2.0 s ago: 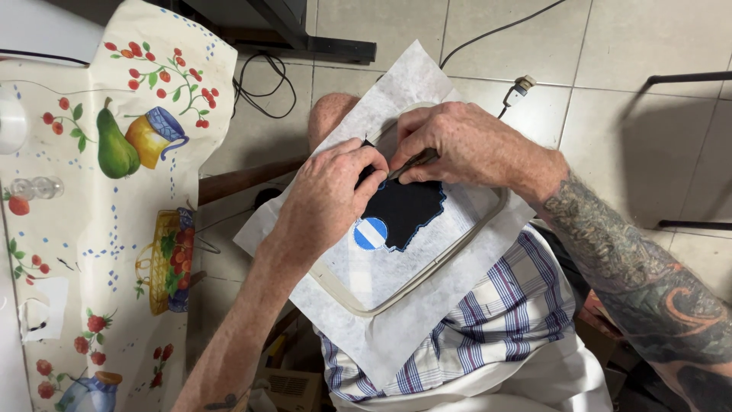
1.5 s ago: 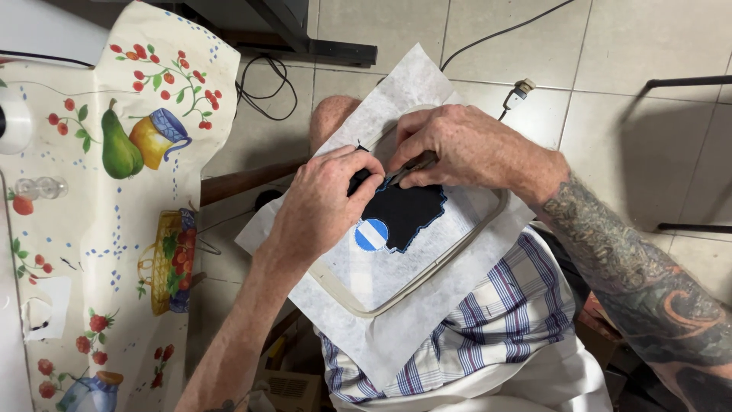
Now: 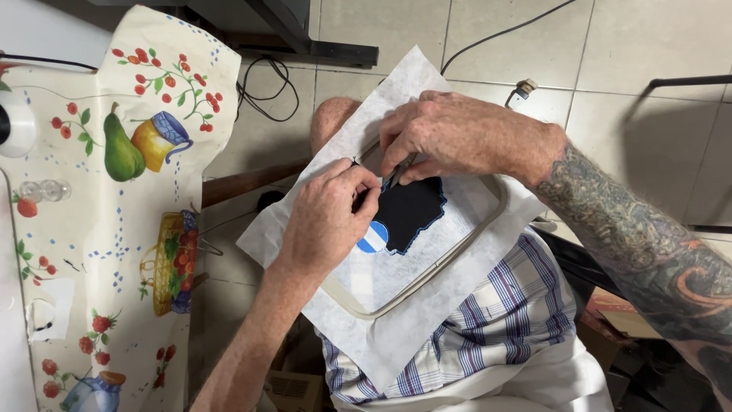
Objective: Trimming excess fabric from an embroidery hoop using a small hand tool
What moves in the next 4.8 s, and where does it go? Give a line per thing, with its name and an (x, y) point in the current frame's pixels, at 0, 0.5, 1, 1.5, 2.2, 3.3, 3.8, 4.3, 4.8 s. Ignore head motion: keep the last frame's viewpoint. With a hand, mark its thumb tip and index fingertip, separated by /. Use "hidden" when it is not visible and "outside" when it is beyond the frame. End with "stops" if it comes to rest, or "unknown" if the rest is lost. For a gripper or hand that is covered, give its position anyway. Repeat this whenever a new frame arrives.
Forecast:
small dark thread snips: (401, 169) (396, 171) (413, 179) (406, 179) (410, 195) (410, 198) (405, 195) (405, 196) (405, 183)
right hand: (394, 186)/(370, 183) (391, 186)/(374, 183) (409, 195)/(397, 179) (394, 193)/(383, 184) (394, 200)/(390, 184) (394, 203)/(390, 184) (385, 199)/(379, 185) (387, 201)/(380, 188) (393, 197)/(378, 185)

